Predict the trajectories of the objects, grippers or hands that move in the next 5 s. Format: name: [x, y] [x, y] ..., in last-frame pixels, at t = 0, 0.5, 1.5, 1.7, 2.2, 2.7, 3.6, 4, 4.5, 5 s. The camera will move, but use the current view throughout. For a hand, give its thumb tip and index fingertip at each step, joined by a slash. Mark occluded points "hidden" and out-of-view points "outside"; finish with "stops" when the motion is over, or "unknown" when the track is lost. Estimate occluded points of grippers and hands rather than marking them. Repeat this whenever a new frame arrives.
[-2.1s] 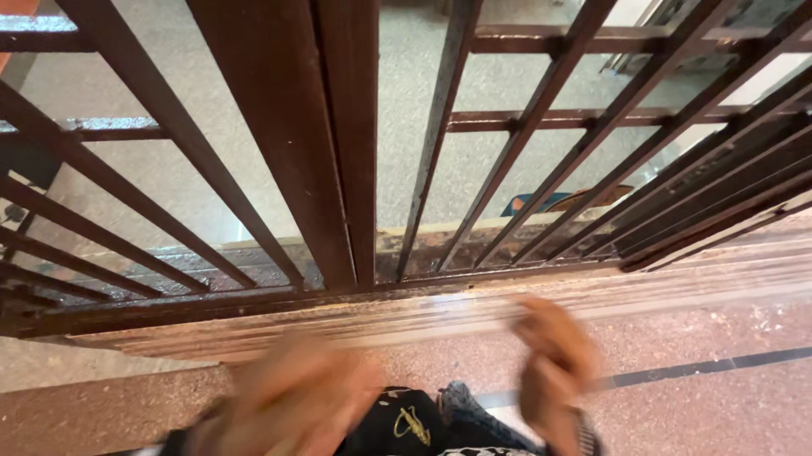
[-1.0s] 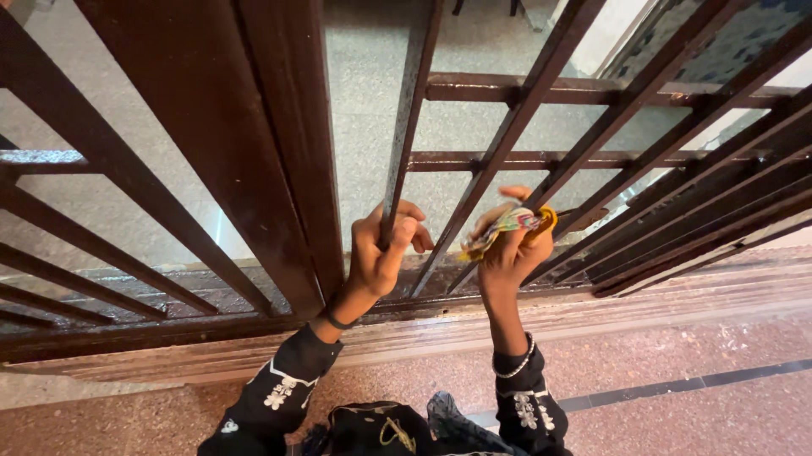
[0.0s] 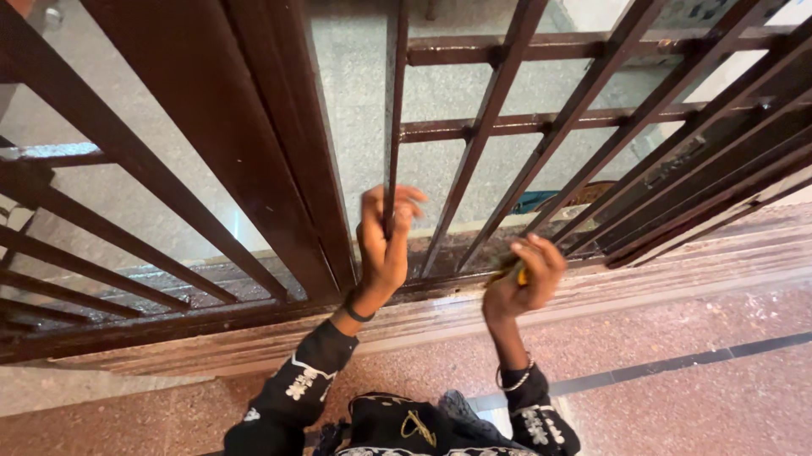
yellow-edged patterned cloth: [511, 271] [538, 197] [480, 247] [477, 245] [489, 244] [499, 237] [487, 289] [421, 289] [434, 209] [412, 197]
left hand: [404, 208]/[405, 198] [430, 272]/[394, 244] [415, 221]/[410, 222] [411, 223]/[408, 223] [422, 237]/[417, 235] [421, 254]/[418, 256] [433, 310]/[413, 276] [422, 292]/[414, 278] [429, 207]/[417, 176] [447, 181]/[428, 188]
right hand: [520, 254]/[522, 247] [516, 181]/[520, 162] [462, 237]/[482, 257] [461, 236]/[479, 259] [473, 233]/[487, 259] [482, 227]/[496, 252] [490, 290]/[494, 270] [455, 323]/[462, 270] [498, 221]/[537, 179] [528, 183]/[540, 198]

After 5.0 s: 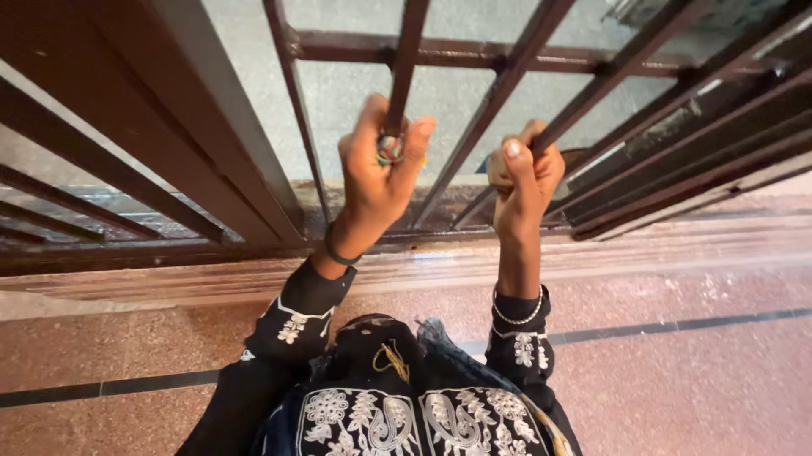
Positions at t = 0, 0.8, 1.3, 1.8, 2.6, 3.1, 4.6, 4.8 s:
yellow-edged patterned cloth: [388, 148] [385, 229] [351, 257] [312, 186] [333, 206] [337, 244] [249, 207] [251, 206]
left hand: [428, 135]/[407, 141] [401, 209]/[392, 208] [366, 233]/[355, 217] [341, 144]/[315, 129] [349, 175]/[327, 161] [347, 219]/[338, 215] [265, 145]/[266, 147] [270, 147]/[268, 144]
right hand: [513, 150]/[524, 168] [494, 159]/[521, 173] [441, 200]/[472, 207] [433, 195]/[462, 200] [437, 195]/[465, 200] [431, 193]/[459, 194] [474, 210]/[495, 213] [468, 210]/[489, 213]

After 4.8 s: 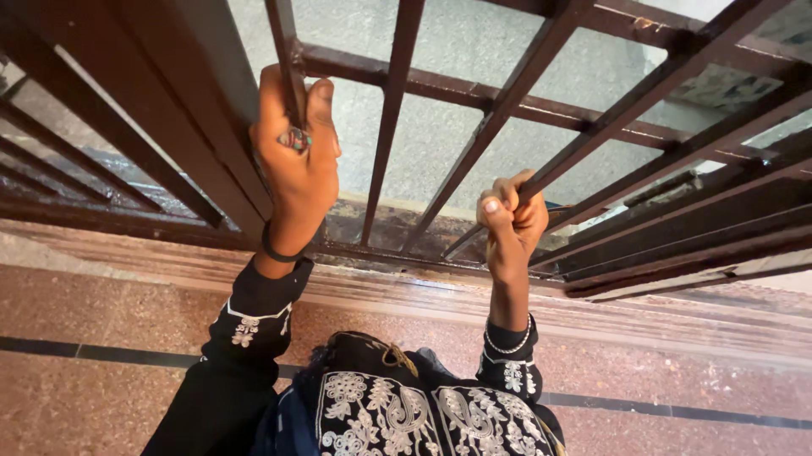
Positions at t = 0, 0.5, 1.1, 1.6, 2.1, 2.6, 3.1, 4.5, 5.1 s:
yellow-edged patterned cloth: [296, 139] [323, 221] [177, 159] [237, 193] [249, 200] [240, 172] [255, 181] [250, 208] [212, 164]
left hand: [327, 88]/[324, 86] [334, 192]/[339, 187] [195, 167]/[107, 104] [288, 182]/[168, 136] [277, 208]/[182, 164] [255, 161]/[238, 189] [288, 199]/[262, 176] [294, 201]/[214, 192] [287, 166]/[192, 137]
right hand: [490, 198]/[510, 207] [487, 195]/[506, 198] [498, 190]/[517, 194] [494, 194]/[513, 197] [500, 197]/[517, 205] [500, 198]/[518, 204] [499, 196]/[518, 201] [486, 197]/[507, 194] [498, 186]/[515, 189]

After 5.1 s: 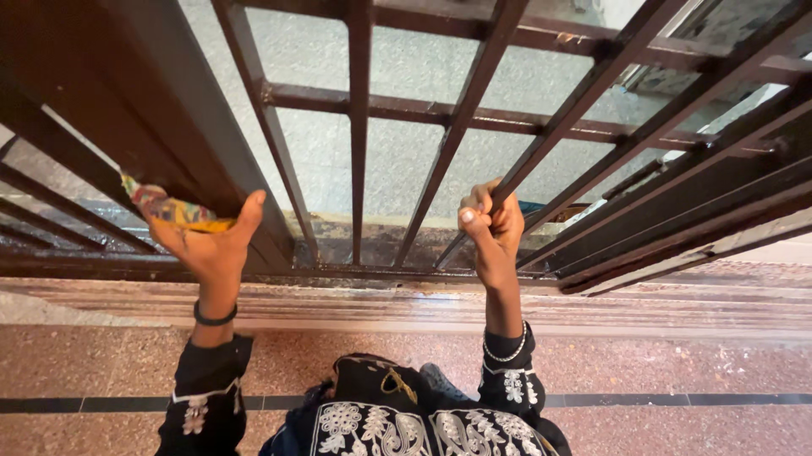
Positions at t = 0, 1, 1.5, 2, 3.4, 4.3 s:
yellow-edged patterned cloth: [178, 212] [112, 239] [103, 177] [81, 164] [315, 246] [325, 237]
left hand: [257, 205]/[155, 187] [111, 249]/[95, 238] [97, 160]/[107, 156] [104, 136]/[108, 122] [306, 230]/[298, 219] [320, 231]/[311, 203]

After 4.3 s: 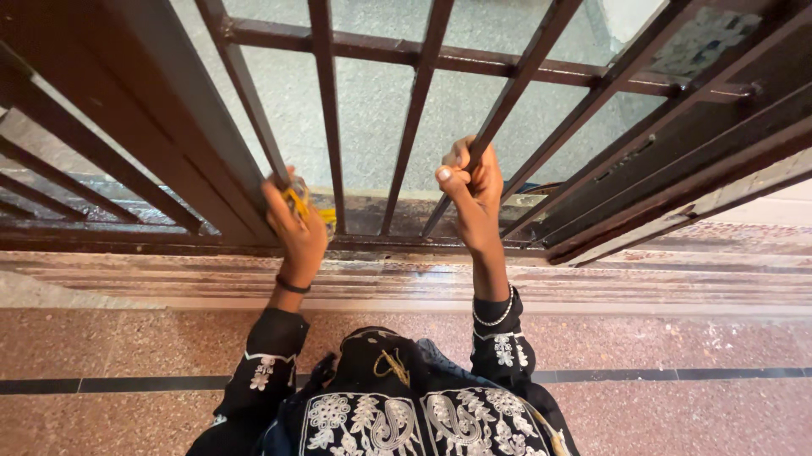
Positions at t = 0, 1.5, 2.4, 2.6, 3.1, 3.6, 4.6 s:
yellow-edged patterned cloth: [304, 205] [386, 170] [375, 276] [376, 263] [388, 256] [377, 256] [345, 278]
left hand: [300, 199]/[289, 168] [407, 153]/[365, 128] [370, 272]/[380, 237] [371, 259]/[376, 244] [350, 242]/[340, 235] [332, 251]/[320, 247] [313, 281]/[309, 264]
right hand: [441, 168]/[458, 160] [432, 167]/[452, 147] [366, 291]/[376, 274] [386, 277]/[397, 264] [439, 256]/[432, 245] [414, 266]/[419, 235] [368, 294]/[364, 262]

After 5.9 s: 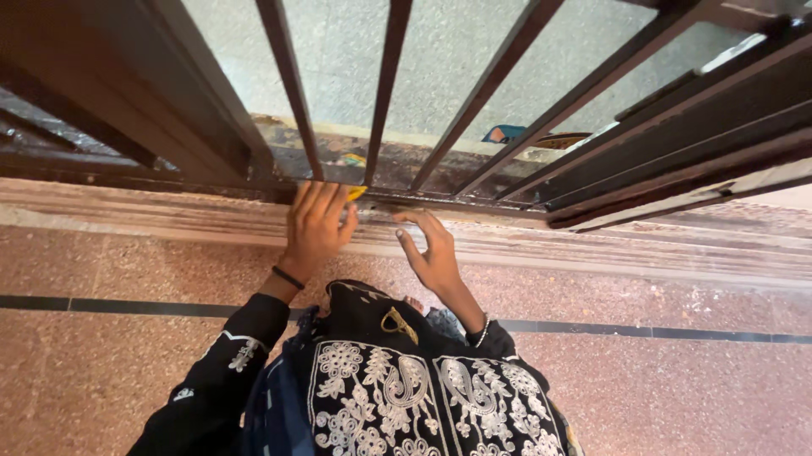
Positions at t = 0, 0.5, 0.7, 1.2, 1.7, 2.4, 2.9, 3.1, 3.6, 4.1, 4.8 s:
yellow-edged patterned cloth: [351, 195] [378, 199] [387, 200] [409, 203] [419, 206] [405, 207] [440, 212] [480, 210] [404, 210] [387, 203] [359, 193]
left hand: [350, 204]/[346, 187] [420, 209]/[429, 187] [400, 215]/[422, 190] [345, 222]/[352, 195] [332, 210]/[337, 213] [368, 235]/[366, 207] [347, 219]/[334, 182] [317, 207]/[309, 171] [364, 225]/[357, 188] [371, 239]/[361, 196] [373, 234]/[356, 187]
right hand: [400, 233]/[400, 219] [425, 222]/[437, 192] [419, 224]/[435, 193] [402, 224]/[423, 194] [410, 224]/[428, 200] [393, 225]/[416, 199] [421, 226]/[453, 204] [455, 221]/[489, 204] [386, 229]/[413, 207] [371, 228]/[374, 196] [365, 219]/[374, 184]

